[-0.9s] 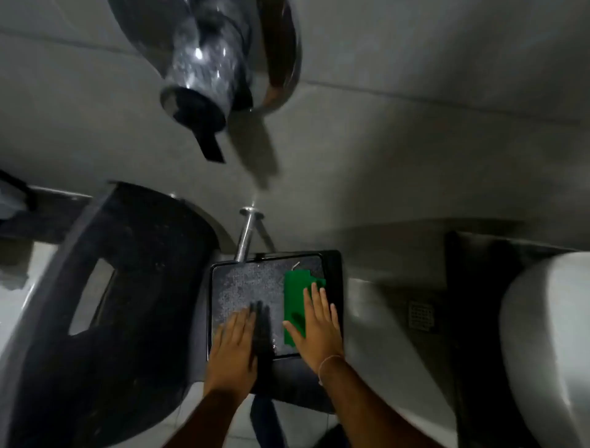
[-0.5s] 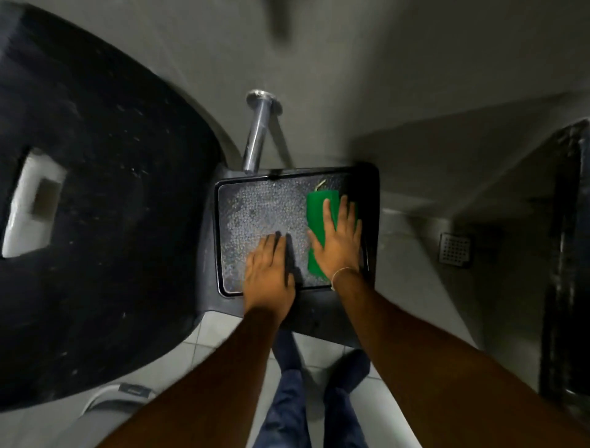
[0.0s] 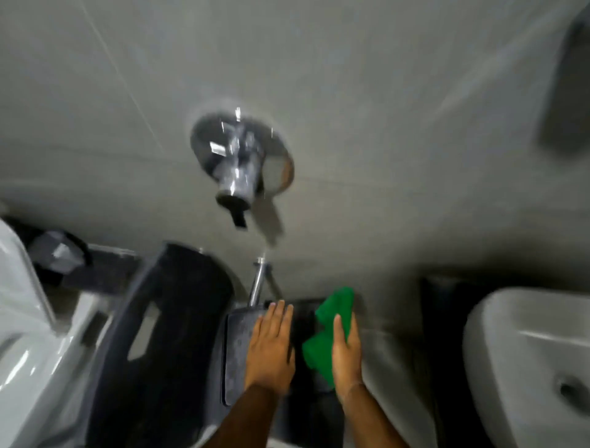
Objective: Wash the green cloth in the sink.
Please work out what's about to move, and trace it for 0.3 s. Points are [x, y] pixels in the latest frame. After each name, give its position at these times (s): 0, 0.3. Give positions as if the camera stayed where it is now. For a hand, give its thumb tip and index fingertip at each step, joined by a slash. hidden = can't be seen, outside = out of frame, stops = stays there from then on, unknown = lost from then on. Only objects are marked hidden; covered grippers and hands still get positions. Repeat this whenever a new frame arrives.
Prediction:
green cloth: [329, 334] [494, 244]
left hand: [288, 353]/[290, 303] [381, 177]/[393, 114]
right hand: [340, 316]/[352, 305] [541, 225]/[569, 214]

